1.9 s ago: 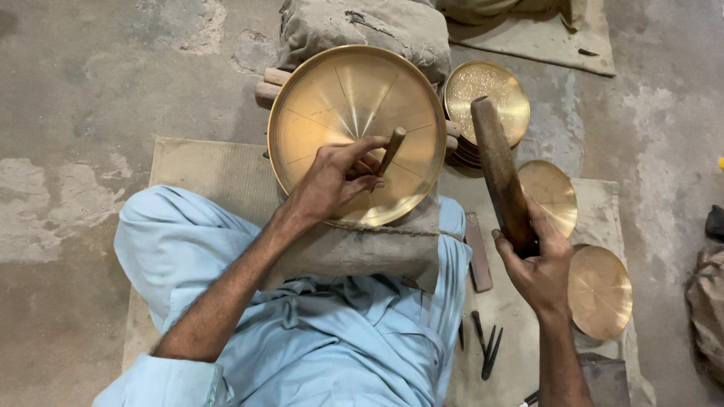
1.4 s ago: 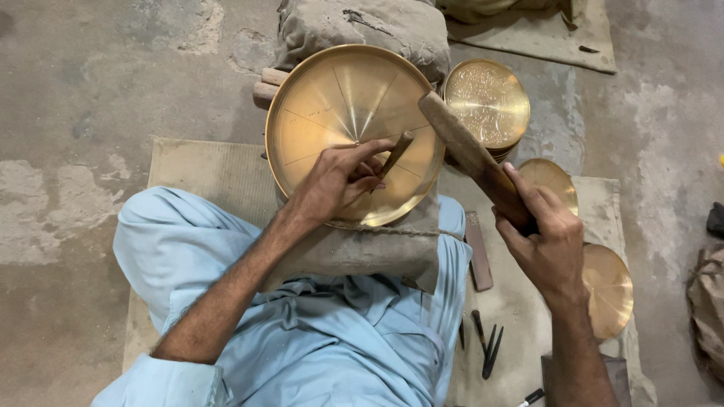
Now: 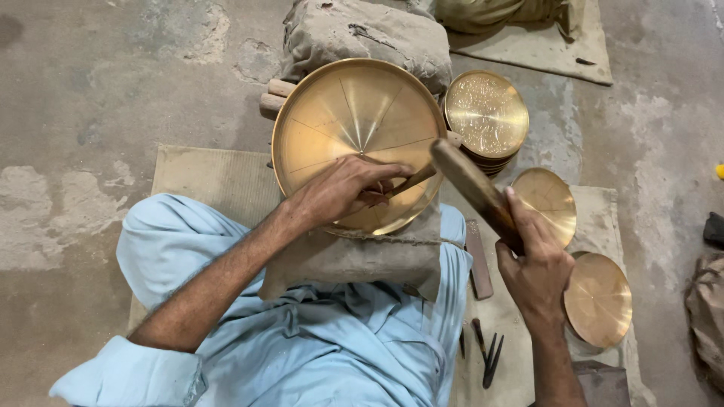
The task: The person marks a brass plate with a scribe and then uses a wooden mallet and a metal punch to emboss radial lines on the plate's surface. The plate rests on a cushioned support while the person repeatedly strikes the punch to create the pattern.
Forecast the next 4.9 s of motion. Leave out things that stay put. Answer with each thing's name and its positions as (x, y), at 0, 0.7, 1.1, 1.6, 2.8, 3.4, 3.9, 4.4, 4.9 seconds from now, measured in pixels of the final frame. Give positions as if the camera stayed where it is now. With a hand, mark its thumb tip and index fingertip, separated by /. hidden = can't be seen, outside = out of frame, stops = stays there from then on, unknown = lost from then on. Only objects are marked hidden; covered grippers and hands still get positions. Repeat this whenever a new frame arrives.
metal punch: (407, 183) (410, 198) (408, 204) (404, 206) (370, 141) (394, 172) (412, 195) (414, 203) (415, 211)
wooden mallet stick: (483, 201) (471, 222) (529, 239) (515, 247) (483, 201) (485, 167) (501, 231) (488, 232) (470, 245)
left hand: (381, 201)/(413, 169) (383, 207)/(414, 188) (382, 209)/(413, 190) (381, 212)/(414, 192) (361, 174)/(370, 129) (383, 198)/(398, 154) (385, 212)/(426, 182) (390, 210)/(423, 194) (390, 215)/(420, 199)
right hand: (500, 241)/(515, 194) (482, 262)/(502, 218) (485, 257)/(518, 226) (474, 260)/(501, 237) (449, 219)/(466, 200) (448, 193)/(468, 173) (462, 257)/(474, 245) (485, 261)/(523, 227) (477, 272)/(508, 238)

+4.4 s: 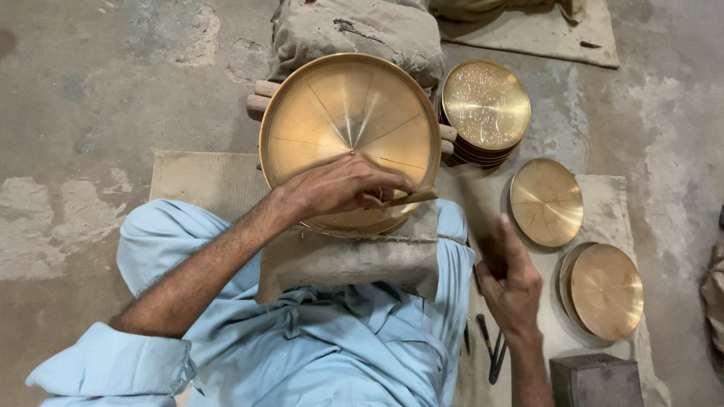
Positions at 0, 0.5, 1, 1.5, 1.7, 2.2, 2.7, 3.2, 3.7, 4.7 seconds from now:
metal punch: (406, 199) (408, 207) (404, 210) (401, 211) (400, 213) (385, 184) (384, 179) (389, 188) (389, 194) (385, 195)
wooden mallet stick: (484, 226) (468, 240) (461, 246) (457, 243) (454, 248) (468, 224) (496, 169) (513, 208) (508, 225) (505, 233)
left hand: (383, 207)/(415, 189) (383, 212)/(413, 195) (379, 220)/(408, 200) (377, 218)/(404, 202) (375, 216)/(401, 201) (365, 202)/(391, 171) (364, 202)/(387, 169) (363, 195)/(390, 173) (363, 201)/(390, 180) (361, 205)/(386, 183)
right hand: (483, 256)/(519, 219) (476, 267)/(505, 231) (466, 270)/(492, 240) (457, 274)/(480, 241) (458, 272)/(480, 247) (464, 262)/(487, 219) (478, 224)/(496, 174) (472, 240)/(501, 200) (466, 253)/(491, 215) (455, 270)/(479, 240)

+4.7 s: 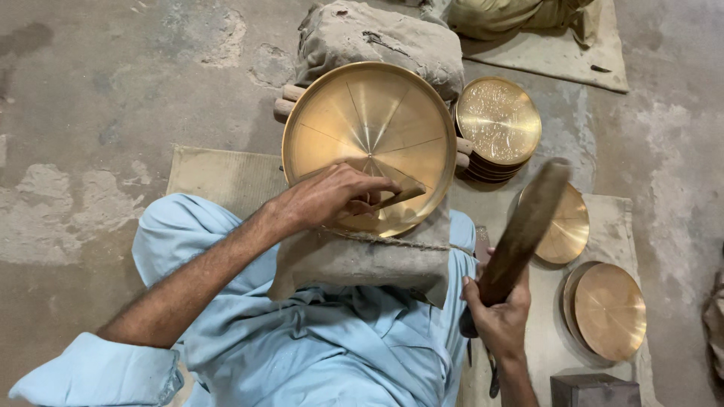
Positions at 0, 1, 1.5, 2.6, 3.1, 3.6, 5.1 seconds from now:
metal punch: (396, 199) (395, 203) (395, 206) (389, 210) (390, 212) (386, 211) (271, 149)
wooden mallet stick: (517, 243) (479, 264) (487, 270) (493, 286) (492, 292) (480, 295) (472, 172)
left hand: (371, 208)/(397, 186) (368, 212)/(396, 194) (368, 218)/(396, 195) (361, 224)/(392, 200) (360, 225)/(390, 198) (355, 224)/(388, 199) (283, 178)/(270, 139)
right hand: (464, 278)/(489, 248) (445, 301)/(475, 274) (443, 297)/(475, 269) (433, 305)/(463, 281) (430, 310)/(458, 285) (422, 311)/(446, 292) (437, 202)/(460, 180)

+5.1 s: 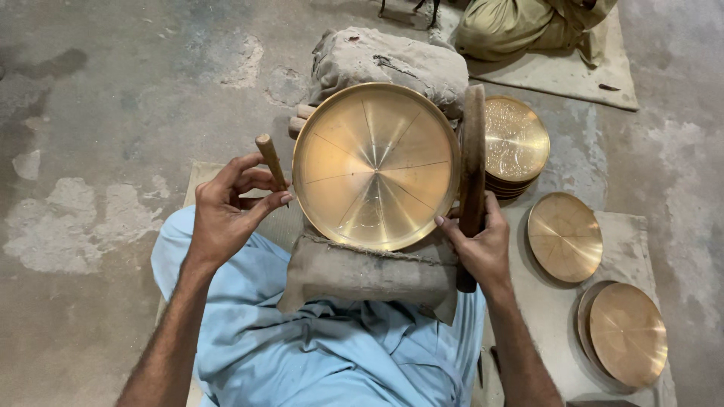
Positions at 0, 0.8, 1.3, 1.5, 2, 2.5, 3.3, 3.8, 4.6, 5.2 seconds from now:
metal punch: (274, 166) (340, 171) (394, 166) (403, 172) (413, 182) (412, 187) (415, 189) (413, 189) (404, 179) (402, 180)
wooden mallet stick: (472, 187) (444, 61) (539, 272) (544, 279) (507, 223) (492, 215) (522, 216) (513, 218) (490, 201) (499, 192)
left hand: (285, 194)/(273, 157) (342, 202)/(338, 155) (383, 190)/(395, 153) (387, 193)/(406, 160) (394, 199)/(418, 168) (392, 202)/(419, 172) (390, 203)/(419, 176) (388, 202)/(417, 174) (383, 196)/(406, 166) (381, 199)/(403, 167)
right hand: (438, 216)/(460, 194) (422, 96)/(440, 62) (484, 273)/(501, 272) (476, 285)/(486, 287) (492, 266)/(523, 238) (493, 253)/(521, 221) (510, 246)/(554, 215) (503, 247)/(542, 213) (502, 249)/(518, 195) (504, 235)/(533, 190)

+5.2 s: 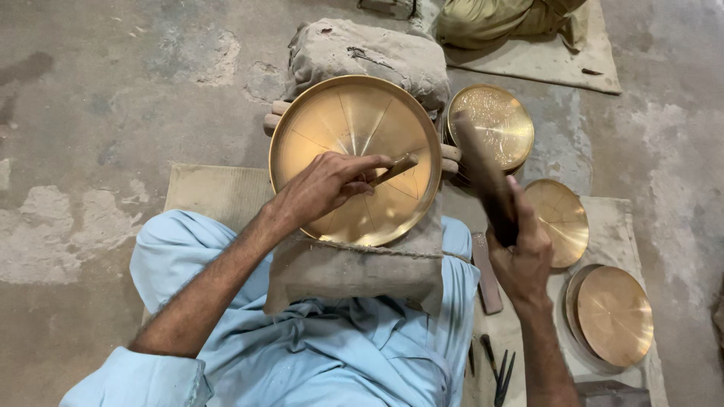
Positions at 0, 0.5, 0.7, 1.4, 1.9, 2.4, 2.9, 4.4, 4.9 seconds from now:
metal punch: (390, 172) (387, 172) (387, 171) (382, 172) (376, 173) (374, 172) (374, 174) (369, 178) (367, 176)
wooden mallet stick: (486, 181) (481, 182) (461, 188) (489, 161) (502, 148) (481, 147) (455, 167) (449, 185) (464, 162)
left hand: (371, 192)/(391, 159) (368, 191)/(387, 158) (369, 191)/(387, 158) (363, 193)/(379, 157) (362, 195)/(374, 156) (361, 194)/(372, 157) (360, 196)/(373, 159) (355, 200)/(366, 165) (354, 201)/(365, 164)
right hand: (493, 223)/(518, 178) (491, 226)/(508, 178) (483, 234)/(487, 183) (474, 210)/(498, 156) (474, 204)/(494, 161) (474, 213)/(505, 155) (492, 216)/(494, 163) (484, 225)/(473, 174) (483, 217)/(488, 162)

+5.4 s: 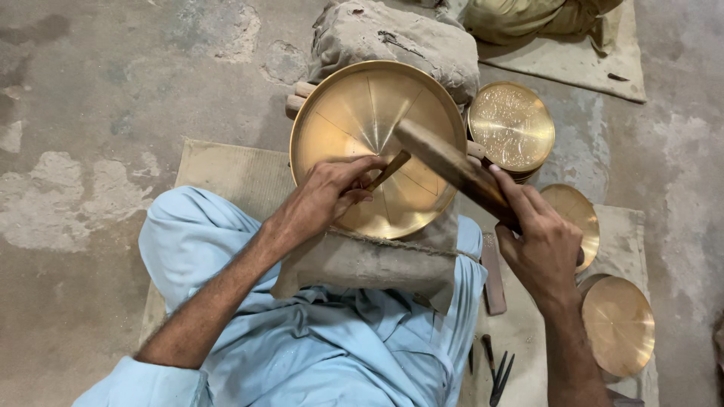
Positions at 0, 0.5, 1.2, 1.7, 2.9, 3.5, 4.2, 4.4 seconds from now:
metal punch: (385, 174) (385, 174) (386, 175) (387, 174) (391, 183) (391, 192) (387, 170) (385, 151)
wooden mallet stick: (469, 183) (471, 184) (483, 169) (501, 165) (485, 196) (505, 219) (496, 239) (588, 262)
left hand: (371, 196)/(388, 157) (370, 196)/(386, 158) (368, 200)/(384, 162) (368, 201)/(384, 162) (366, 205)/(388, 174) (364, 210)/(386, 182) (370, 193)/(391, 156) (381, 177)/(384, 136)
right hand: (504, 228)/(497, 172) (500, 230)/(495, 175) (490, 229)/(498, 174) (485, 225)/(507, 173) (489, 242)/(508, 190) (475, 261)/(512, 211) (483, 281)/(509, 237) (484, 274)/(533, 234)

